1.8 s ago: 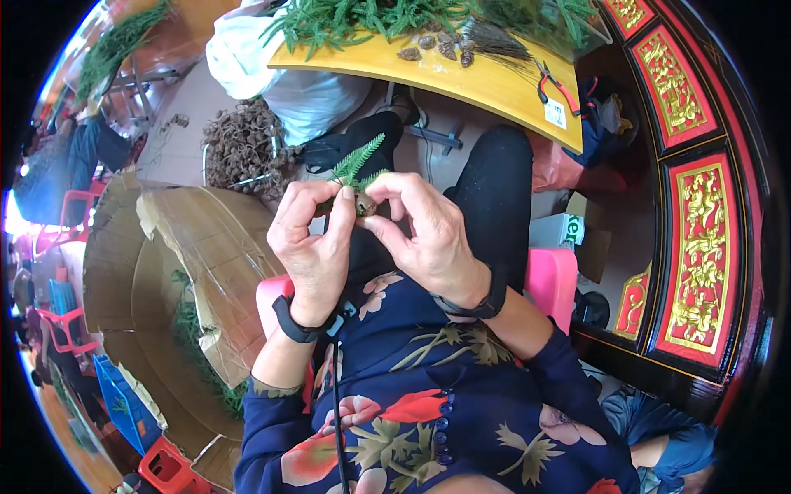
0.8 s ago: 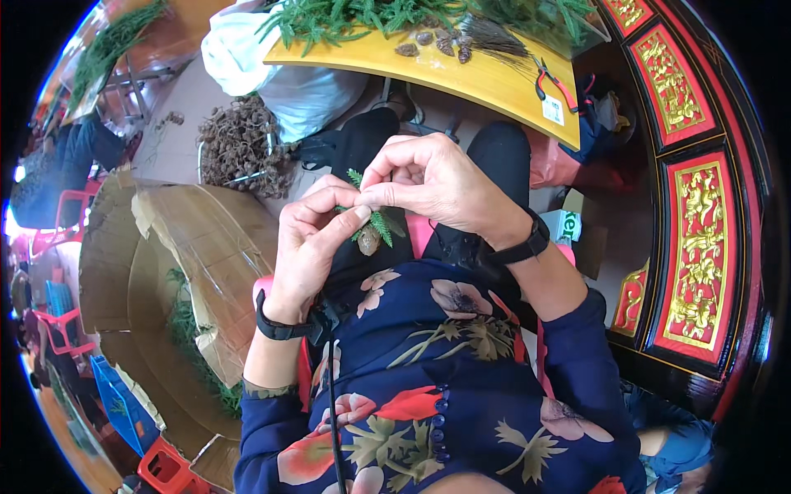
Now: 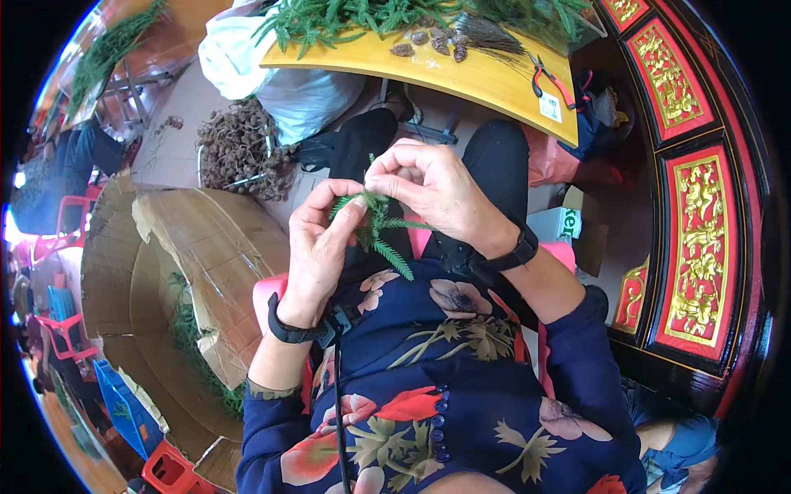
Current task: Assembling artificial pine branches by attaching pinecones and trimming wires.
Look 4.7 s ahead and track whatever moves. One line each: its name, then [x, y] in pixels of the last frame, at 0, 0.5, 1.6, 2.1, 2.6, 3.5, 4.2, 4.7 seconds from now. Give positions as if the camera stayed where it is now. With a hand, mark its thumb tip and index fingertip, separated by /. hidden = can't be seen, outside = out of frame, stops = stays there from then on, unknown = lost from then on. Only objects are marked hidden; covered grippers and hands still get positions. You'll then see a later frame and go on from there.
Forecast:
green pine sprig with pinecone: [376, 222] [367, 241] [364, 214] [356, 203] [365, 227] [374, 258] [346, 211] [369, 251]
red-handled needle-nose pliers: [544, 74] [544, 74] [544, 74] [542, 72] [560, 84] [394, 187] [388, 188] [391, 177]
left hand: [361, 200]/[365, 191] [353, 216]/[359, 205] [354, 206]/[352, 206] [339, 197]/[342, 197] [341, 201]/[348, 198] [343, 219]/[355, 215] [340, 200]/[336, 197] [342, 207]/[342, 216]
right hand: [377, 183]/[375, 180] [380, 212]/[362, 204] [384, 177]/[384, 174] [529, 91]/[547, 90] [548, 91]/[555, 92] [415, 188]/[388, 172] [416, 206]/[404, 190] [414, 179]/[387, 161]

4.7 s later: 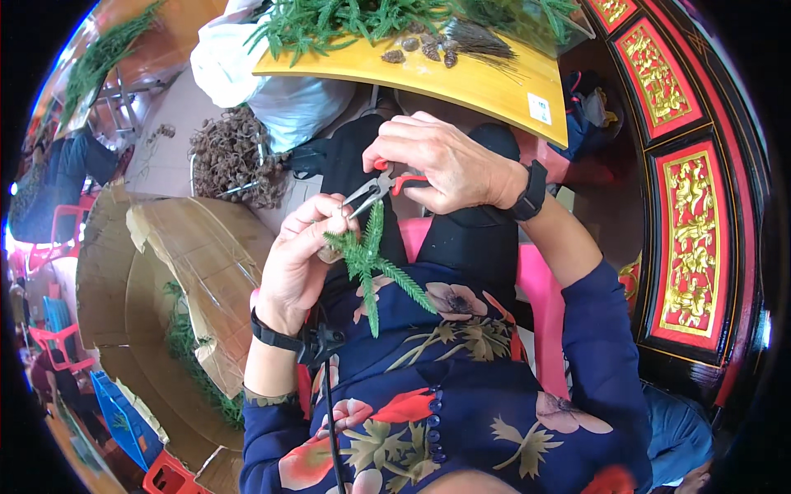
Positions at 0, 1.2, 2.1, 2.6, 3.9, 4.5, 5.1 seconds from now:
green pine sprig with pinecone: [365, 258] [361, 269] [363, 268] [357, 262] [340, 206] [346, 211] [348, 207]
red-handled needle-nose pliers: [384, 184] [381, 193] [396, 189] [386, 188] [374, 189] [366, 171] [363, 167]
left hand: [337, 215]/[337, 224] [334, 228]/[343, 231] [339, 219]/[345, 228] [329, 220]/[344, 224] [331, 208]/[330, 190] [330, 197]/[336, 180] [332, 196]/[341, 180]
right hand: [407, 186]/[380, 168] [396, 192]/[381, 172] [418, 187]/[397, 172] [406, 187]/[396, 169] [407, 206]/[410, 188] [406, 180]/[408, 167] [411, 158]/[412, 141]

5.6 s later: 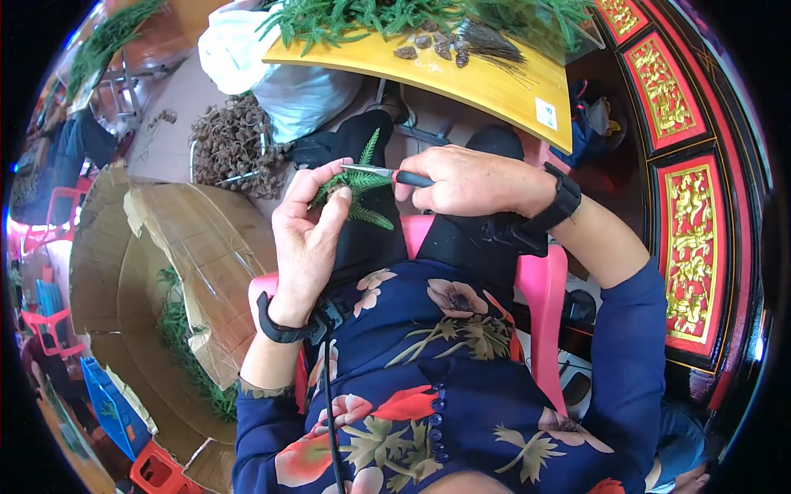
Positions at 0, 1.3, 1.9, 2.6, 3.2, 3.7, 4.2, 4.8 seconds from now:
green pine sprig with pinecone: [353, 190] [360, 198] [375, 215] [371, 211] [348, 187] [353, 193] [366, 200] [357, 205]
left hand: [345, 192]/[346, 167] [350, 194]/[354, 169] [347, 197]/[366, 184] [350, 194]/[368, 173] [361, 197]/[329, 145] [356, 197]/[330, 148] [336, 184]/[348, 166] [345, 195]/[342, 179]
right hand: [420, 200]/[416, 195] [421, 199]/[429, 188] [425, 201]/[423, 192] [425, 199]/[433, 188] [414, 193]/[414, 180] [413, 199]/[419, 189] [414, 199]/[422, 189] [421, 182]/[426, 166]

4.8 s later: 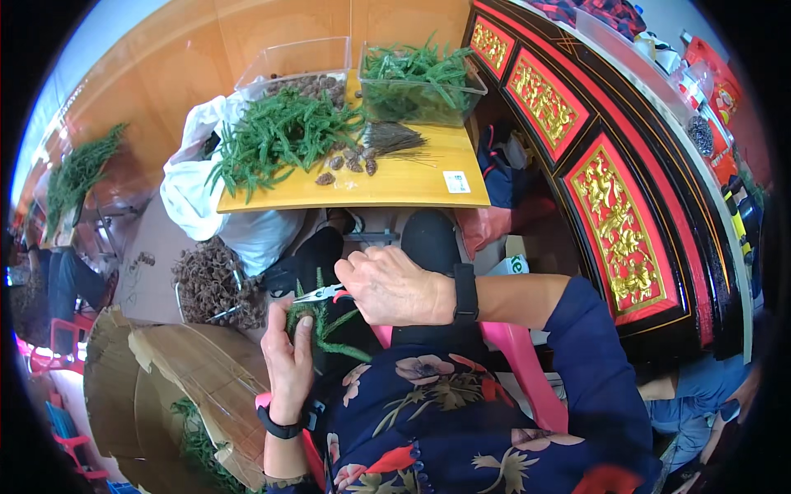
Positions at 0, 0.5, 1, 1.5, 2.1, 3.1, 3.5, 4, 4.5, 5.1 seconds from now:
green pine sprig with pinecone: [316, 322] [322, 320] [319, 226] hidden hidden hidden hidden hidden hidden hidden
red-handled needle-nose pliers: [334, 293] [338, 292] [360, 195] [431, 119] [448, 154] stops
small brown pinecone: [325, 179] [325, 179] [325, 179] [325, 179] [325, 179] [325, 179] [319, 181] [324, 202] [330, 248] [341, 254]
left hand: [305, 317]/[299, 306] [312, 322]/[306, 310] [308, 315]/[278, 290] [318, 321]/[291, 294] [329, 323]/[307, 297] [316, 198]/[312, 182] [317, 190]/[319, 178] [321, 198]/[321, 194] [317, 242]/[324, 235] [326, 249]/[333, 240]
right hand: [359, 290]/[358, 277] [364, 298]/[364, 282] [374, 212]/[378, 209] [419, 129]/[430, 135] [438, 166]/[460, 161] [419, 170]/[419, 171] [417, 181]/[418, 181] [413, 186]/[412, 182] [403, 190]/[399, 181] [396, 191]/[394, 188]

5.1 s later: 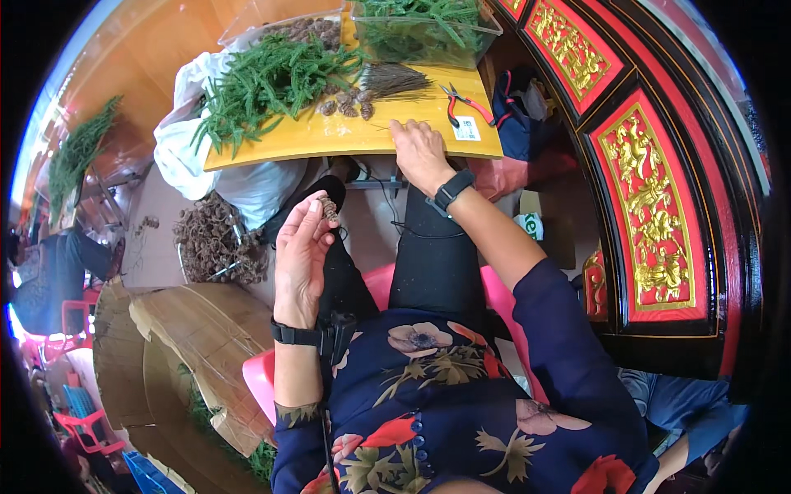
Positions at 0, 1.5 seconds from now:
thin brown wire: [387, 127] [345, 199]
left hand: [312, 204]/[322, 192] [327, 224]/[320, 192]
right hand: [398, 137]/[396, 133] [366, 190]/[358, 187]

